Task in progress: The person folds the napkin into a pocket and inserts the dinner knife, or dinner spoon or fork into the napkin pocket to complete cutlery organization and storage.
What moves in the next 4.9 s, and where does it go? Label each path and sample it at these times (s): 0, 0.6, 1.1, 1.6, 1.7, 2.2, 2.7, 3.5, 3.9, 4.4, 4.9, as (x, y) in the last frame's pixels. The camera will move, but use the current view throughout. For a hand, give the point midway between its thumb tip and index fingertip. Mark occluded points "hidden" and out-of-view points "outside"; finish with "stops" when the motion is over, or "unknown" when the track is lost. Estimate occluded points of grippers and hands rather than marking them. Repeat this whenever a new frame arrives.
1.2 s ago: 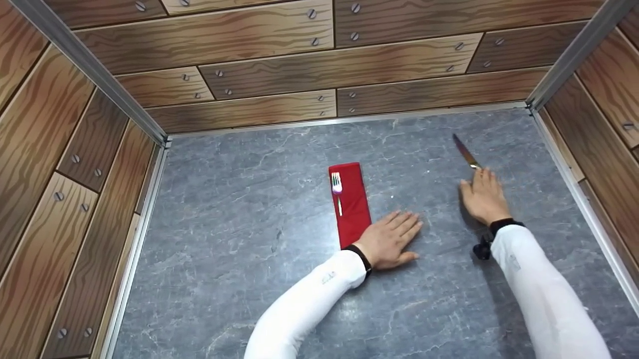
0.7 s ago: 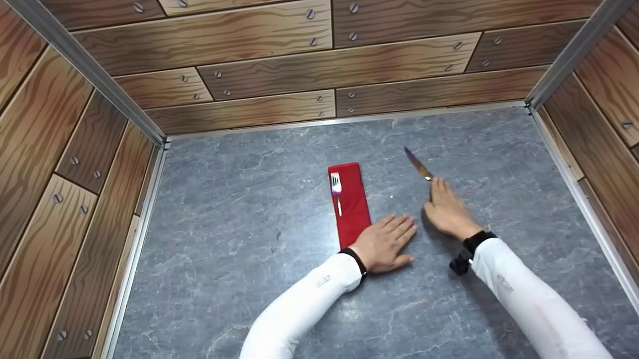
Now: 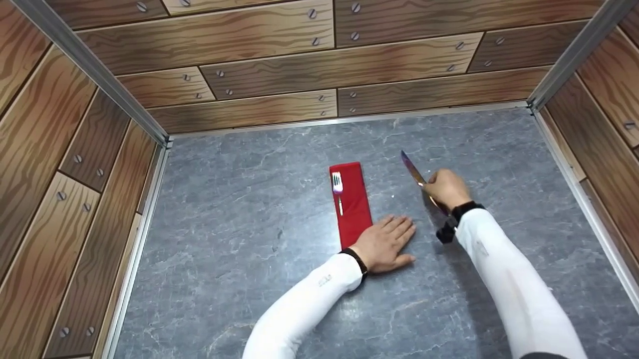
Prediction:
iridescent dinner knife: (422, 185) (418, 185) (399, 174) (386, 176) (384, 175) (378, 180) (376, 179) (360, 158) (356, 166) (354, 173) (353, 186)
left hand: (421, 245) (417, 230) (407, 212) (401, 217) (400, 219) (393, 224) (380, 231) (374, 269) unknown
right hand: (432, 193) (428, 199) (408, 186) (394, 187) (392, 186) (386, 189) (383, 186) (369, 164) (365, 175) (365, 183) (364, 193)

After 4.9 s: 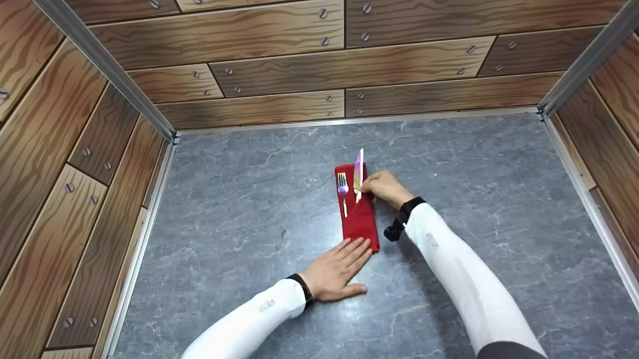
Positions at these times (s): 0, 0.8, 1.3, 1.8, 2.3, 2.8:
right hand: (369, 195) (372, 204) stops

